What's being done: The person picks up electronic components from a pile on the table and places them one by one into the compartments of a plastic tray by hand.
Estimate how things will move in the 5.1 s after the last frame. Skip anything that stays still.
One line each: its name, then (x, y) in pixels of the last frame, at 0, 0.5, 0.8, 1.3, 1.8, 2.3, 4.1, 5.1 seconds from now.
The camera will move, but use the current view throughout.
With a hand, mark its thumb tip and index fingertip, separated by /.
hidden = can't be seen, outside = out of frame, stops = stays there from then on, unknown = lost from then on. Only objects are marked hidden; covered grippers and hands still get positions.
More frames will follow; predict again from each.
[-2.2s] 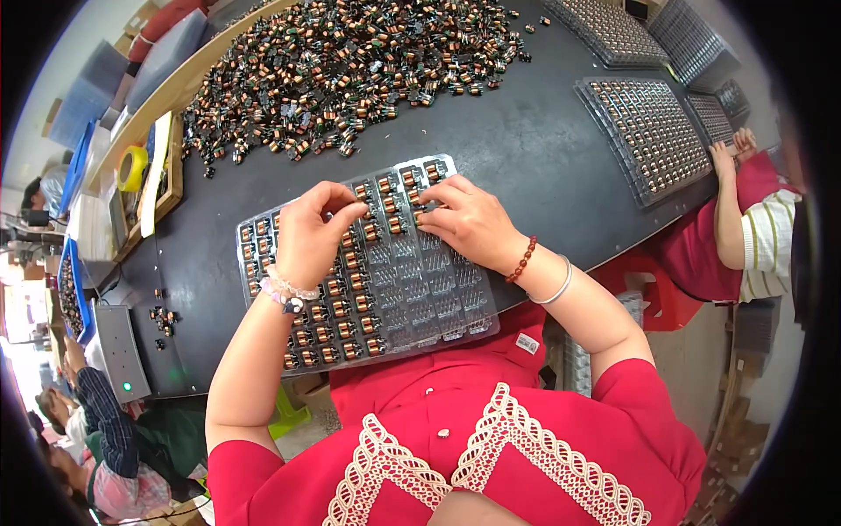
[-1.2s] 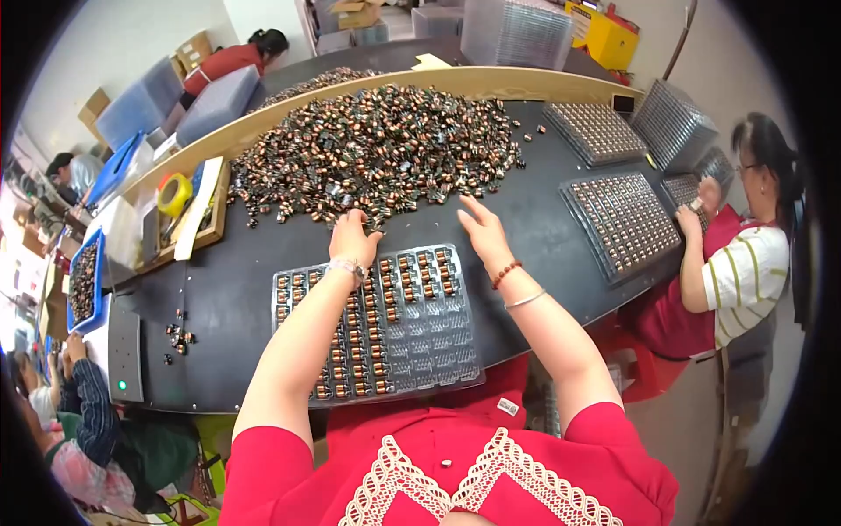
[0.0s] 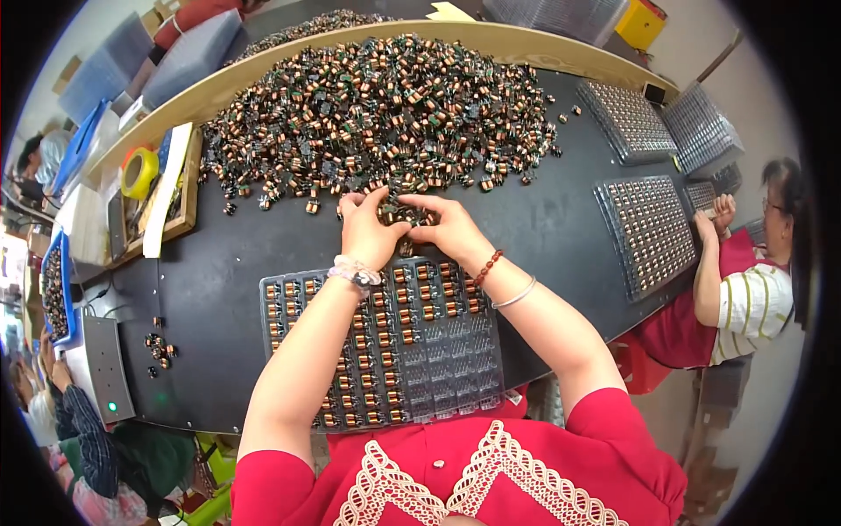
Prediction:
handful of copper coil components: (405, 214) (424, 275) (423, 269) hidden hidden hidden hidden hidden
copper coil component: hidden hidden hidden hidden hidden hidden (434, 277) (403, 341)
copper coil component: hidden hidden hidden hidden hidden (477, 275) (470, 311) (451, 321)
left hand: (400, 227)/(379, 189) (408, 282)/(413, 253) (381, 259)/(384, 236) (413, 315)/(415, 304) (422, 322)/(417, 316) (416, 310)/(418, 293) (434, 303)/(440, 287) (401, 348)/(397, 343)
right hand: (411, 233)/(401, 198) (448, 286)/(429, 257) (455, 271)/(443, 261) (471, 303)/(470, 288) (460, 296)/(450, 291) (474, 286)/(475, 268) (477, 325)/(476, 315) (467, 281)/(460, 268)

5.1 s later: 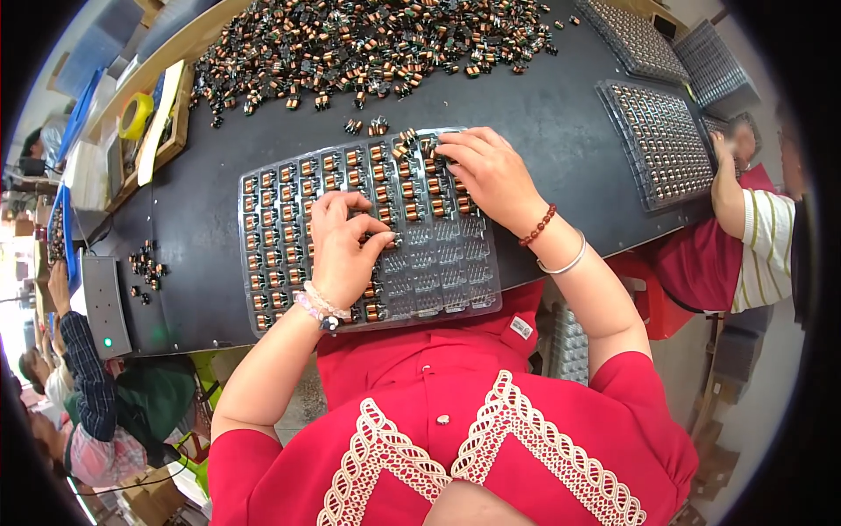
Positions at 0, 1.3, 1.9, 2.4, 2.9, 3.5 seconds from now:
copper coil component: (409, 137) (409, 137) (409, 137) (409, 134) (442, 222) (393, 236)
copper coil component: (393, 241) (420, 228) (423, 224) (398, 219) stops
copper coil component: (440, 158) (455, 177) (459, 192) (462, 225) (468, 222) (468, 222)
left hand: (384, 240)/(379, 233) (415, 241)/(415, 224) (412, 242)/(414, 234) (397, 150)/(409, 130) (434, 233)/(431, 228) (375, 138)/(370, 121)
right hand: (455, 164)/(445, 148) (453, 181)/(457, 174) (469, 209)/(463, 196) (470, 239)/(469, 228) (468, 204)/(467, 194) (440, 169)/(429, 156)

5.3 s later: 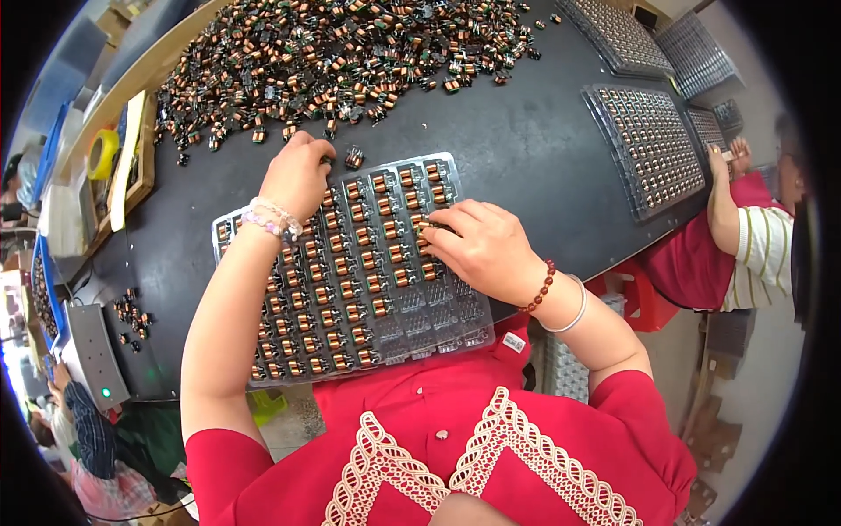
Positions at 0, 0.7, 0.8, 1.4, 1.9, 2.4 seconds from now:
copper coil component: (326, 160) (409, 295) (409, 297) (407, 299) hidden hidden
copper coil component: (353, 158) (353, 158) (353, 158) (348, 141) (442, 289) (440, 294)
left hand: (324, 166)/(326, 154) (400, 307)/(402, 300) (401, 307)/(403, 300) (362, 156)/(345, 139) (425, 296)/(438, 287) (425, 302)/(437, 297)
right hand: (438, 246)/(433, 235) (465, 293)/(462, 279) (466, 293)/(463, 279) (460, 262)/(453, 252) (460, 289)/(458, 279) (458, 287)/(458, 278)

